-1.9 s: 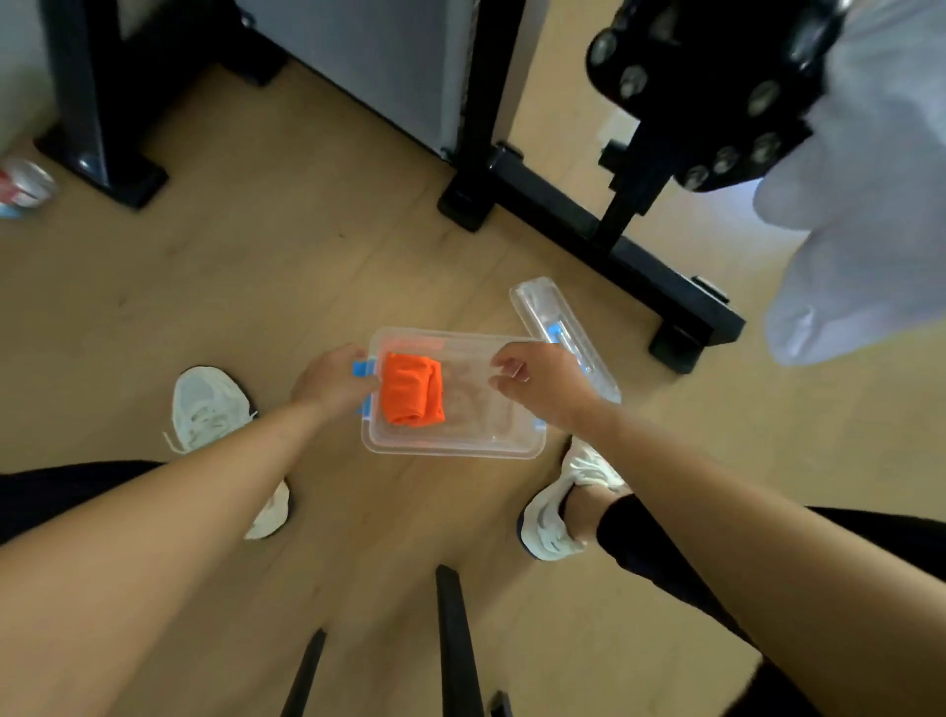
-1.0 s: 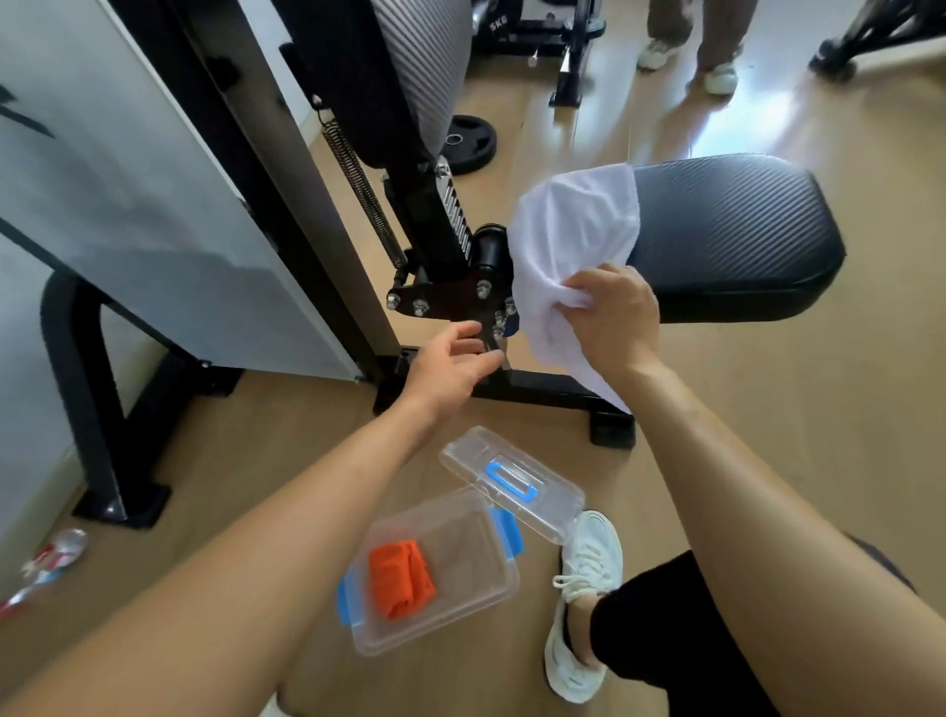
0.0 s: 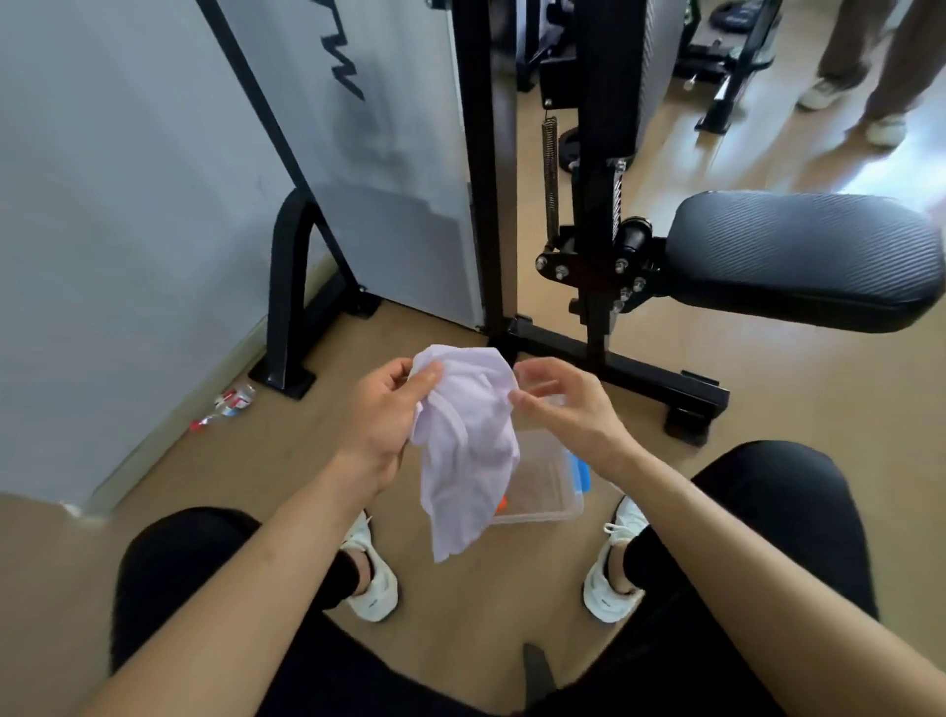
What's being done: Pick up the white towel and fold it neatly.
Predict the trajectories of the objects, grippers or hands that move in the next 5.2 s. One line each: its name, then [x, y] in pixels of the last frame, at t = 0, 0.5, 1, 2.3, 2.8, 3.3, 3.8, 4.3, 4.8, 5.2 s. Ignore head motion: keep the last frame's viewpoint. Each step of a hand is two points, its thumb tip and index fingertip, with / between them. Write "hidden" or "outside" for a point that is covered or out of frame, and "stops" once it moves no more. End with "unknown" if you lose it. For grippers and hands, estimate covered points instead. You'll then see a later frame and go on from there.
white tank top (towel): [466, 436] [413, 510] [460, 532] [395, 555] [403, 521] [416, 491] [429, 524] [392, 497] [381, 496] [382, 502]
left hand: [439, 366]/[440, 377] [332, 459]/[342, 476] [383, 537]/[373, 501] [375, 479]/[379, 488] [250, 457]/[257, 458] [325, 455]/[316, 436] [397, 461]/[397, 474] [306, 447]/[325, 456] [220, 446]/[253, 432] [227, 457]/[235, 459]
right hand: [508, 395]/[514, 374] [507, 480]/[501, 484] [551, 434]/[541, 440] [414, 526]/[402, 513] [518, 471]/[514, 474] [469, 417]/[433, 420] [427, 437]/[417, 414] [422, 461]/[421, 463] [494, 460]/[494, 461] [470, 428]/[477, 428]

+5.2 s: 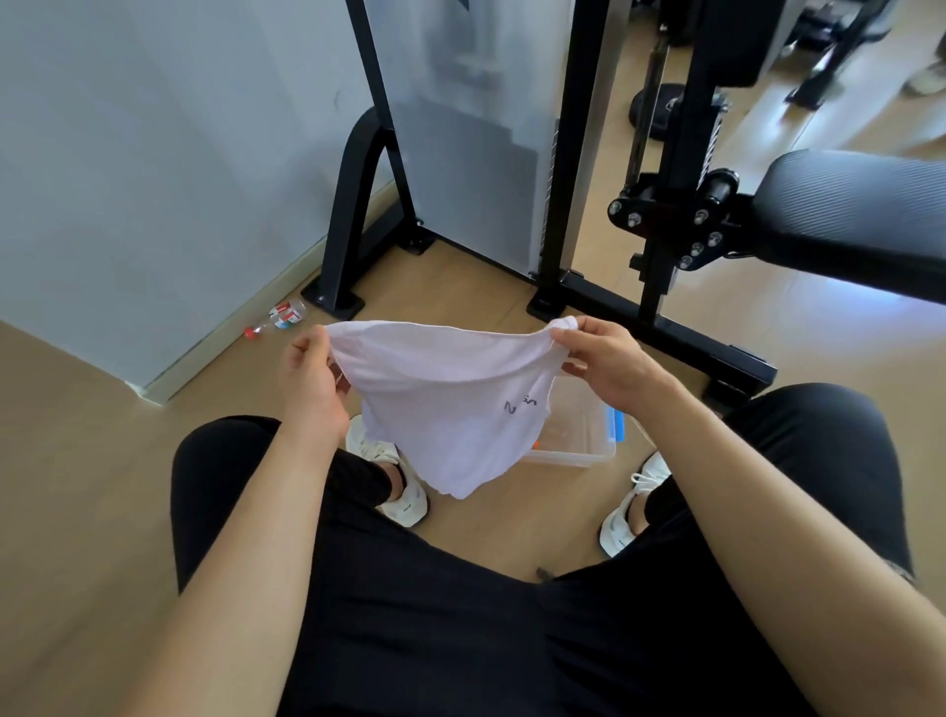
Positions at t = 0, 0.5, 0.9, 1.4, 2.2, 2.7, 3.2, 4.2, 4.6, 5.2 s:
white tank top (towel): [451, 396] [457, 346] [453, 318] [443, 321] [485, 389] [501, 389] [530, 387] [502, 361] [497, 360] [517, 361]
left hand: [323, 327]/[330, 332] [280, 226]/[267, 227] [288, 243]/[288, 231] [300, 170]/[284, 190] [466, 234]/[474, 252] [442, 297]/[459, 280] [486, 349]/[476, 357] [461, 242]/[449, 271] [481, 203]/[476, 221] [478, 352]/[466, 316]
right hand: [547, 336]/[553, 339] [554, 179]/[550, 170] [564, 159]/[569, 140] [589, 166]/[588, 146] [480, 274]/[486, 294] [522, 294]/[517, 288] [574, 296]/[569, 286] [598, 238]/[558, 222] [513, 249]/[500, 206] [551, 220]/[531, 199]

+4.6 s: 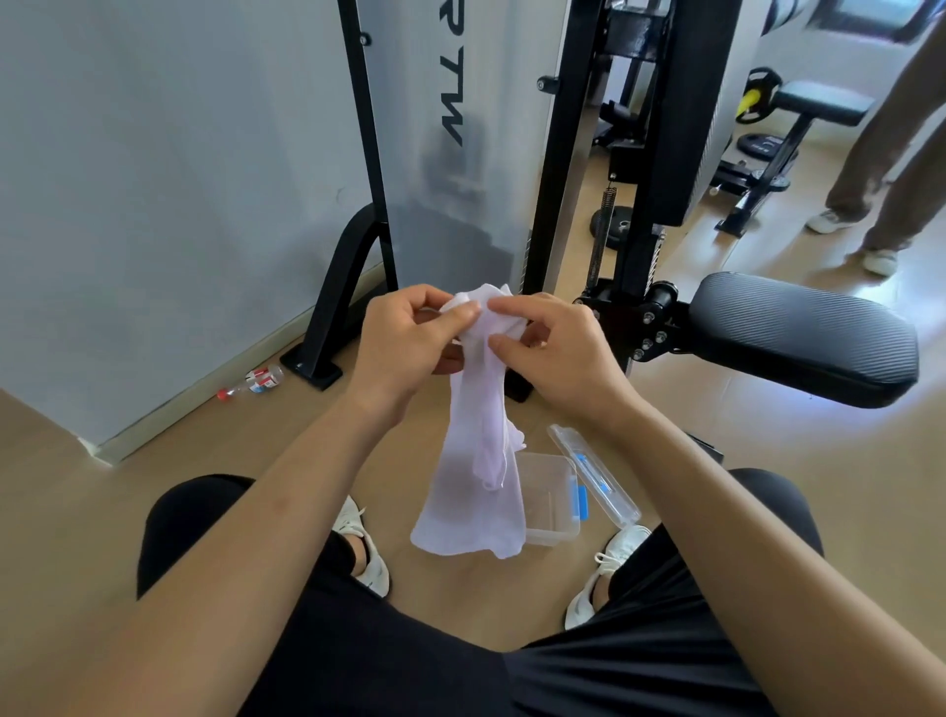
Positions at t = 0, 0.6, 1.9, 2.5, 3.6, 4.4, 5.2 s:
white tank top (towel): [477, 429] [494, 430] [467, 490] [499, 507] [492, 523] [540, 499] [542, 468]
left hand: [472, 302]/[466, 314] [459, 422]/[449, 390] [465, 440]/[468, 431] [480, 480]/[480, 448] [489, 478]/[485, 476] [521, 511]/[510, 501] [456, 456]/[454, 460]
right hand: [495, 338]/[486, 304] [526, 318]/[510, 301] [511, 498]/[519, 461] [513, 470]/[519, 420] [540, 460]/[539, 448] [551, 436]/[549, 424] [641, 423]/[640, 420]

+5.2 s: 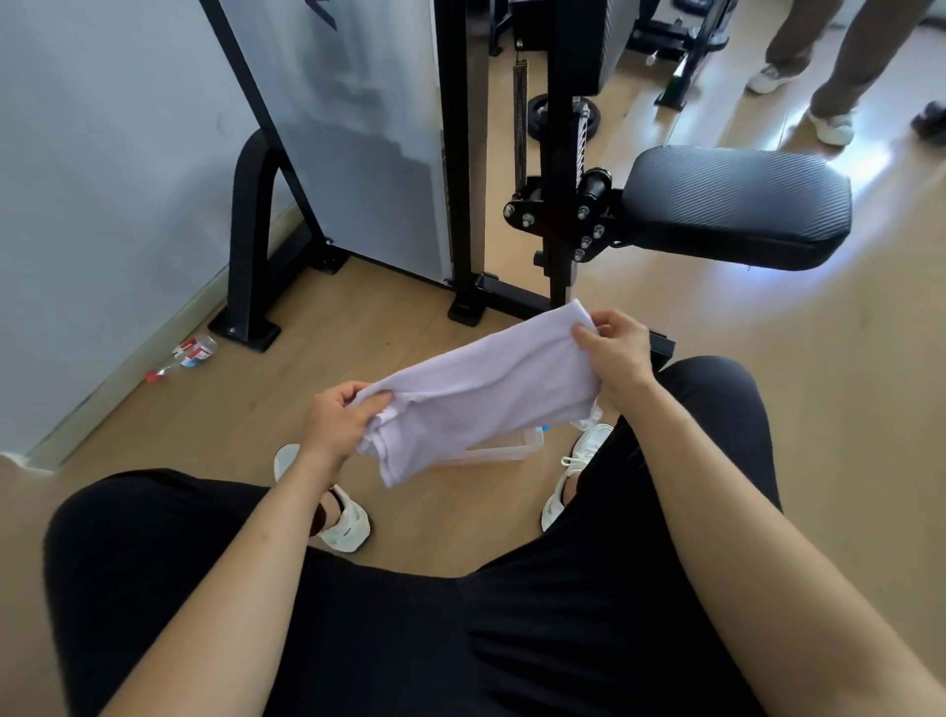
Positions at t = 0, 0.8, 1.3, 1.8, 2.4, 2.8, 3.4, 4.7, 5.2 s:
white tank top (towel): [480, 392] [427, 418] [429, 410] [430, 415] [446, 445] [420, 414] [416, 399] [457, 422] [420, 437]
left hand: [389, 397]/[386, 401] [418, 395]/[417, 382] [425, 390]/[419, 376] [398, 391]/[398, 377] [449, 418]/[441, 413] [407, 375]/[405, 393] [387, 363]/[391, 383] [428, 428]/[425, 411] [426, 421]/[427, 404]
right hand: [576, 326]/[574, 323] [443, 402]/[431, 381] [473, 395]/[466, 364] [471, 394]/[479, 388] [452, 399]/[451, 380] [463, 393]/[464, 382] [483, 369]/[485, 362] [483, 372]/[474, 348] [429, 442]/[418, 383]

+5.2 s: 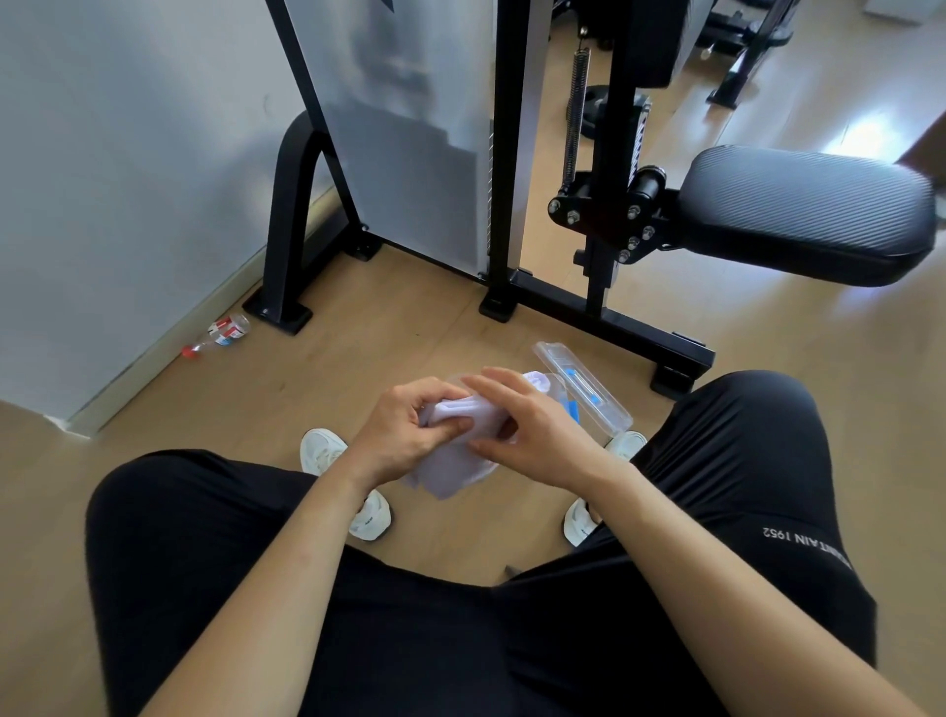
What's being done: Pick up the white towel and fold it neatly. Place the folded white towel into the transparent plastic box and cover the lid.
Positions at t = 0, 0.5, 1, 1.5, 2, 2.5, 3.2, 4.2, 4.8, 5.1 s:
white tank top (towel): [460, 438] [465, 438] [443, 452] [475, 392] [493, 384] [492, 402] [488, 355] [507, 413] stops
clear plastic lid with blue handle: [584, 387] [584, 387] [584, 387] [584, 387] [584, 387] [584, 387] [584, 387] [584, 387] [584, 387] [527, 322]
left hand: [467, 421]/[469, 403] [472, 418]/[463, 392] [470, 398]/[459, 389] [469, 421]/[444, 358] [475, 413]/[464, 386] [506, 452]/[490, 371] [469, 347]/[460, 346] [492, 433]/[490, 426] [506, 442]/[492, 427] [505, 450]/[494, 434]
right hand: [469, 443]/[461, 381] [475, 430]/[505, 422] [478, 436]/[453, 417] [493, 401]/[504, 377] [512, 388]/[518, 368] [512, 387]/[504, 381] [513, 352]/[526, 339] [519, 415]/[510, 399] [517, 438]/[507, 417] [538, 377]/[545, 360]

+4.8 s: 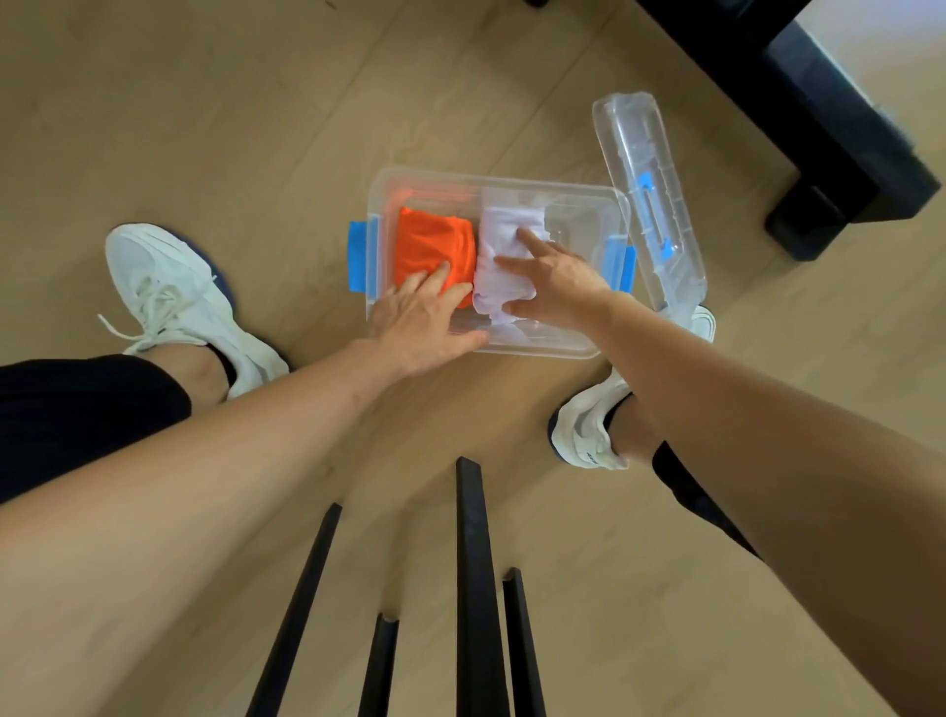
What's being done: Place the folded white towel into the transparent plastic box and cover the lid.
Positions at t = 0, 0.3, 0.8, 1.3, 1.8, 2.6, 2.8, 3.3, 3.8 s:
clear plastic lid with blue handle: [650, 207] [653, 185] [620, 165] [536, 222] [485, 275] [493, 273] [494, 274] [479, 267] [412, 172]
transparent plastic box with blue latches: [495, 263] [495, 263] [495, 263] [495, 263] [497, 268] [491, 268] [494, 268] [480, 263] [430, 181]
left hand: [488, 332]/[469, 282] [485, 345]/[470, 295] [485, 349]/[466, 303] [348, 288]/[335, 265] [377, 293]/[354, 222] [389, 289]/[327, 246] [387, 289]/[355, 244] [373, 283]/[358, 250] [335, 232]/[309, 168]
right hand: [510, 308]/[499, 257] [585, 210]/[613, 168] [617, 203]/[624, 190] [502, 314]/[498, 287] [473, 352]/[448, 323] [587, 275]/[620, 271] [587, 274]/[620, 271] [591, 291]/[609, 269] [513, 263]/[550, 188]

